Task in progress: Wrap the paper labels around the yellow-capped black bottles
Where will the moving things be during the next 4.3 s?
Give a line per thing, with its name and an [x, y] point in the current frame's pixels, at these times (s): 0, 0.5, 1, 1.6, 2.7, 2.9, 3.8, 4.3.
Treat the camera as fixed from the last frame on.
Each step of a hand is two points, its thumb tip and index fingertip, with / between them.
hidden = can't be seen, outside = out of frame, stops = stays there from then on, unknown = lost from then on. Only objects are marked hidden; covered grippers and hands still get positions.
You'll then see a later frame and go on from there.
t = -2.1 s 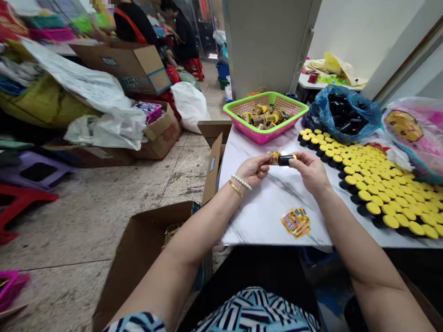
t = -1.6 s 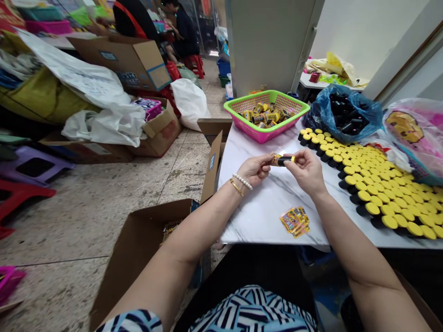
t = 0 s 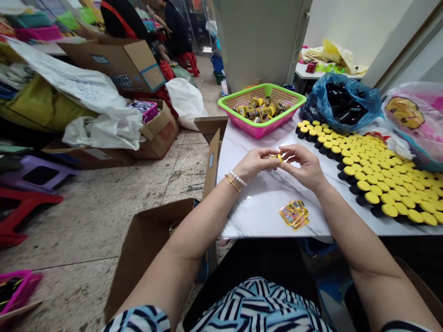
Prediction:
left hand: [283, 161]/[283, 156] [276, 145]/[273, 151] [280, 154]/[278, 149] [276, 147]/[272, 154] [277, 150]/[279, 160] [276, 150]/[277, 156] [273, 146]/[273, 159] [274, 147]/[272, 161]

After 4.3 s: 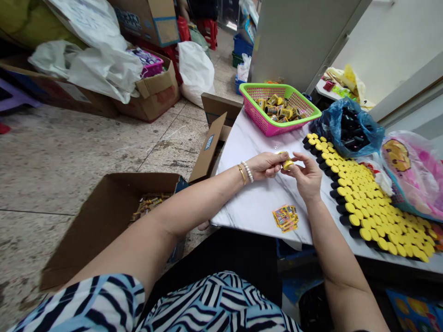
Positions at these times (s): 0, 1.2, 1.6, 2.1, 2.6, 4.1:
yellow-capped black bottle: [287, 164] [281, 158] [283, 149] [290, 146] hidden hidden
yellow printed label sleeve: [284, 160] [279, 156] [282, 145] [289, 146] hidden hidden
left hand: [293, 151]/[285, 163] [283, 142]/[279, 156] [287, 144]/[281, 153] [295, 150]/[287, 165] [296, 162]/[288, 165] [323, 111]/[325, 129]
right hand: [290, 166]/[292, 159] [278, 164]/[279, 156] [284, 152]/[284, 147] [287, 144]/[289, 140] [309, 129]/[314, 127] unknown

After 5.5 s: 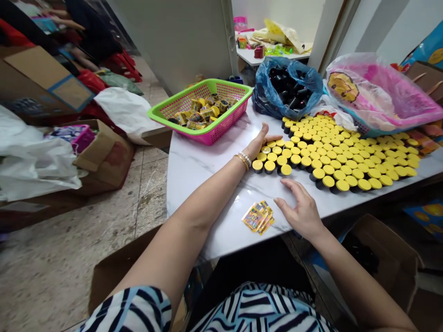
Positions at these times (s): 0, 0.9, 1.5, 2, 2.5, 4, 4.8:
yellow-capped black bottle: [285, 171] [285, 171] [285, 171] [285, 171] [285, 171] [282, 173] [247, 175]
yellow printed label sleeve: hidden hidden [237, 230] [238, 216] [225, 212] [226, 190] [221, 186]
cluster of yellow-capped black bottles: [274, 156] [268, 163] stops
left hand: [267, 118]/[285, 137] [240, 210]/[244, 202] [225, 219]/[227, 220] [221, 216]/[223, 214] [194, 221]/[211, 226] [223, 188]/[228, 187] [216, 181]/[218, 182]
right hand: [279, 197]/[281, 180] [274, 196]/[279, 186] [239, 221]/[236, 216] [233, 206]/[240, 193] [227, 207]/[237, 217] [265, 182]/[275, 176] [229, 193]/[237, 178]

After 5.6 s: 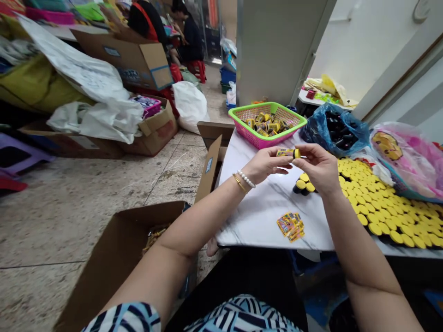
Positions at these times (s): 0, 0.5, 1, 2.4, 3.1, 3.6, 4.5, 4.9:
yellow-capped black bottle: [291, 153] [281, 165] [281, 164] [282, 169] [278, 171] [279, 120] hidden hidden
yellow printed label sleeve: [285, 153] [277, 164] [277, 162] [280, 167] [276, 170] [277, 119] hidden hidden
left hand: [292, 161]/[289, 155] [287, 167]/[286, 169] [286, 166]/[282, 163] [282, 157]/[281, 168] [279, 159]/[280, 170] [273, 162]/[273, 167] [290, 223]/[295, 219] [297, 213]/[298, 214]
right hand: [291, 163]/[296, 150] [285, 171]/[283, 163] [283, 170]/[284, 163] [285, 171]/[286, 165] [277, 173]/[279, 161] [288, 118]/[292, 117] [317, 229]/[314, 224] [323, 226]/[318, 221]

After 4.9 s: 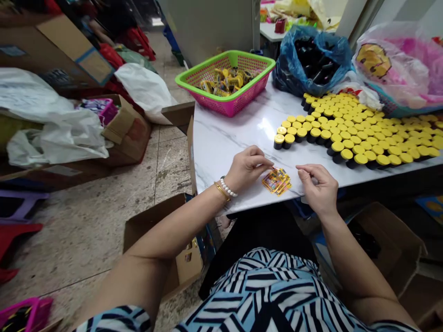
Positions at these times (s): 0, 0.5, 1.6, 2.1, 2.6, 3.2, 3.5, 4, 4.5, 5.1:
yellow printed label sleeve: [271, 171] [258, 163] [239, 177] [236, 188] [236, 184] [238, 168] [230, 174] [219, 190] [222, 189] [228, 175]
left hand: [272, 168]/[274, 168] [246, 157]/[244, 156] [234, 180]/[234, 181] [233, 186]/[228, 190] [228, 192]/[226, 194] [220, 183]/[219, 181] [217, 184]/[217, 182] [208, 183]/[211, 184] [208, 189]/[208, 192] [191, 181]/[195, 173]
right hand: [300, 171]/[295, 168] [262, 157]/[262, 164] [247, 179]/[247, 182] [239, 192]/[240, 190] [235, 189]/[239, 183] [236, 175]/[237, 170] [232, 181]/[234, 177] [221, 192]/[232, 186] [224, 192]/[235, 182] [235, 177]/[242, 175]

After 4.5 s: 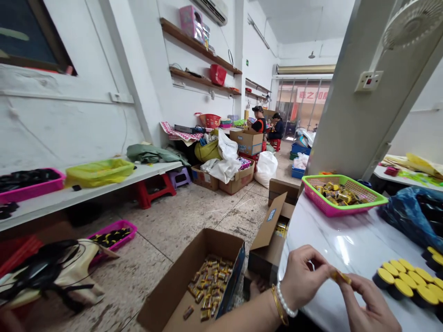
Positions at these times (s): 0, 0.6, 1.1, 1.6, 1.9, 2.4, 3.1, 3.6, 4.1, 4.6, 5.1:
yellow-capped black bottle: [383, 278] [383, 278] [383, 278] [383, 278] [383, 278] [364, 236] [354, 229] [357, 232] [355, 238] stops
yellow printed label sleeve: [339, 276] [344, 268] [350, 268] [346, 279] [359, 247] [340, 226] [340, 227] [342, 230] [344, 232] [346, 233] [343, 232]
left hand: [334, 267]/[329, 269] [326, 253]/[321, 248] [351, 275]/[345, 272] [351, 277]/[349, 284] [356, 243]/[357, 245] [337, 225]/[338, 226] [338, 225]/[337, 225] [338, 225]/[338, 226] [344, 227]/[341, 228] [346, 230]/[345, 232] [339, 227]/[340, 228]
right hand: [341, 280]/[344, 279] [354, 275]/[355, 278] [354, 275]/[355, 277] [357, 278]/[348, 272] [390, 274]/[388, 262] [371, 241]/[371, 232] [357, 232]/[360, 226] [359, 233]/[363, 231] [357, 235]/[361, 237] [363, 231]/[364, 236] [361, 233]/[365, 237]

